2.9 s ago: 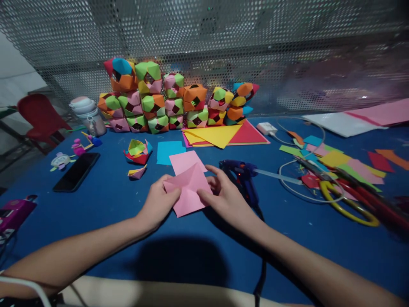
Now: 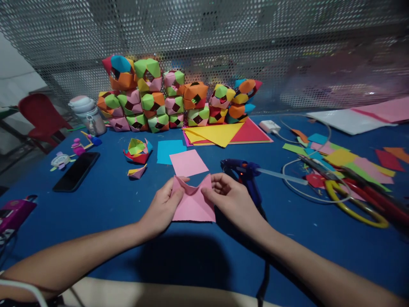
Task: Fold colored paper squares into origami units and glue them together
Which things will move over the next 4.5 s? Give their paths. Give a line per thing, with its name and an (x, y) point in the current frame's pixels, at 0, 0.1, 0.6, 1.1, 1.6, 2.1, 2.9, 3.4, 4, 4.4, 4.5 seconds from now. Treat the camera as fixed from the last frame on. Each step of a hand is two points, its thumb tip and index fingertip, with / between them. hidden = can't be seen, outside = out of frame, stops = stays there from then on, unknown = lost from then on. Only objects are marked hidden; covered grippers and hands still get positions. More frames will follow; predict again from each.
pink origami paper with creases: (194, 200) (194, 202) (196, 208) (192, 206) (190, 207) (193, 212) (190, 212) (193, 210) (192, 211) (189, 208) (190, 208)
left hand: (184, 188)/(189, 182) (185, 189)/(191, 184) (193, 194)/(198, 200) (192, 193)/(195, 196) (190, 191)/(192, 195) (190, 199)/(195, 198) (192, 202)/(194, 198) (193, 198)/(195, 196) (190, 202)/(195, 192) (193, 196)/(198, 196) (193, 196)/(197, 198)
right hand: (202, 189)/(204, 185) (203, 189)/(202, 186) (200, 196)/(196, 192) (199, 195)/(195, 196) (199, 197)/(194, 199) (202, 198)/(193, 198) (201, 206)/(190, 203) (199, 199)/(197, 202) (201, 199)/(196, 202) (199, 197)/(196, 198) (201, 195)/(198, 200)

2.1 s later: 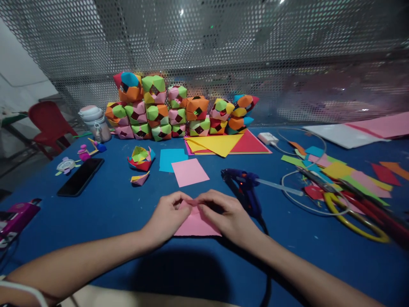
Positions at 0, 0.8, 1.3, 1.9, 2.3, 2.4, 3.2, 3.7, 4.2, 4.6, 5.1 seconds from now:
left hand: (192, 206)/(197, 205) (195, 209)/(196, 205) (195, 205)/(197, 203) (192, 209)/(197, 200) (196, 203)/(200, 204) (195, 203)/(199, 205) (197, 206)/(200, 211) (196, 210)/(200, 215) (194, 212)/(196, 217) (195, 212)/(201, 213) (190, 210)/(197, 218)
right hand: (204, 206)/(195, 206) (203, 213)/(192, 210) (201, 206)/(199, 209) (203, 207)/(198, 210) (201, 204)/(198, 205) (203, 203)/(200, 207) (204, 204)/(199, 209) (202, 207)/(199, 213) (201, 211)/(197, 211) (205, 211)/(198, 215) (205, 212)/(198, 216)

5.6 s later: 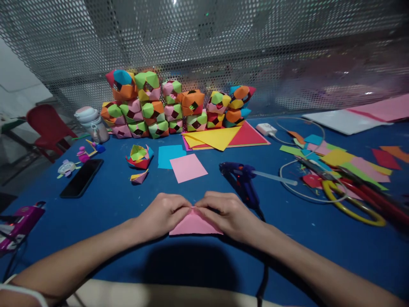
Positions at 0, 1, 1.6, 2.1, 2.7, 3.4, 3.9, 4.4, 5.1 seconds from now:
pink origami paper with creases: (194, 222) (193, 214) (195, 217) (195, 218) (197, 219) (197, 229) (196, 211) (197, 216) (198, 209)
left hand: (191, 210)/(195, 213) (187, 204)/(190, 200) (189, 206)/(188, 203) (190, 204)/(189, 203) (195, 204)/(191, 204) (193, 213)/(193, 216) (190, 201)/(187, 200) (193, 201)/(198, 204) (189, 198)/(201, 196)
right hand: (198, 209)/(193, 213) (200, 198)/(202, 202) (204, 204)/(196, 208) (197, 202)/(193, 201) (197, 203)/(195, 207) (196, 207)/(189, 211) (200, 197)/(197, 202) (198, 201)/(193, 202) (201, 198)/(196, 199)

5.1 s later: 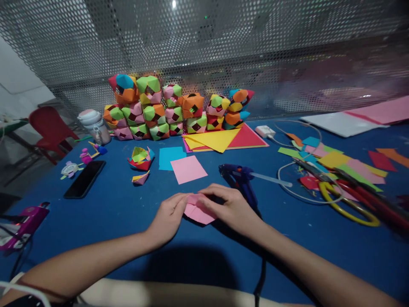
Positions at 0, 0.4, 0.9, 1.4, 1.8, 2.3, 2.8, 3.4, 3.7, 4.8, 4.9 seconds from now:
pink origami paper with creases: (198, 210) (197, 208) (194, 205) (194, 204) (191, 204) (190, 205) (191, 206) (193, 208) (194, 208) (195, 213) (193, 214)
left hand: (190, 199)/(201, 197) (193, 198)/(197, 201) (194, 199)/(191, 201) (195, 204)/(193, 197) (192, 200)/(192, 199) (191, 201)/(193, 202) (190, 202)/(194, 203) (193, 198)/(195, 200) (193, 198)/(195, 202) (194, 202)/(193, 202) (195, 203)/(192, 204)

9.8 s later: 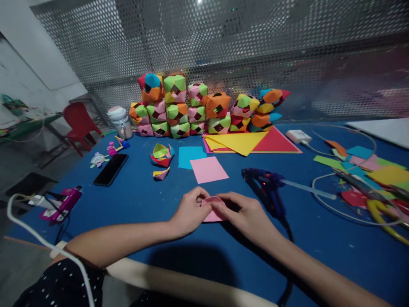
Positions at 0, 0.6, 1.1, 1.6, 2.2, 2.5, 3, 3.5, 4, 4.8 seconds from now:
pink origami paper with creases: (213, 211) (214, 207) (209, 209) (209, 209) (209, 209) (209, 209) (211, 202) (204, 173) stops
blue paper square: (191, 157) (191, 157) (186, 157) (187, 149) (196, 187) (201, 191) (188, 176) (206, 202) (208, 218) (201, 226)
left hand: (213, 203)/(211, 203) (206, 202)/(212, 201) (183, 182)/(189, 187) (175, 169)/(180, 174) (185, 183)/(191, 174) (189, 184)/(197, 179) (174, 175)/(181, 167) (193, 198)/(192, 194) (187, 204)/(197, 202) (182, 204)/(189, 209)
right hand: (217, 203)/(214, 204) (222, 181)/(215, 178) (182, 169)/(186, 172) (188, 147)/(188, 147) (201, 183)/(202, 180) (205, 191)/(208, 195) (213, 196)/(209, 193) (210, 185)/(213, 187) (216, 208)/(210, 197) (214, 238)/(204, 234)

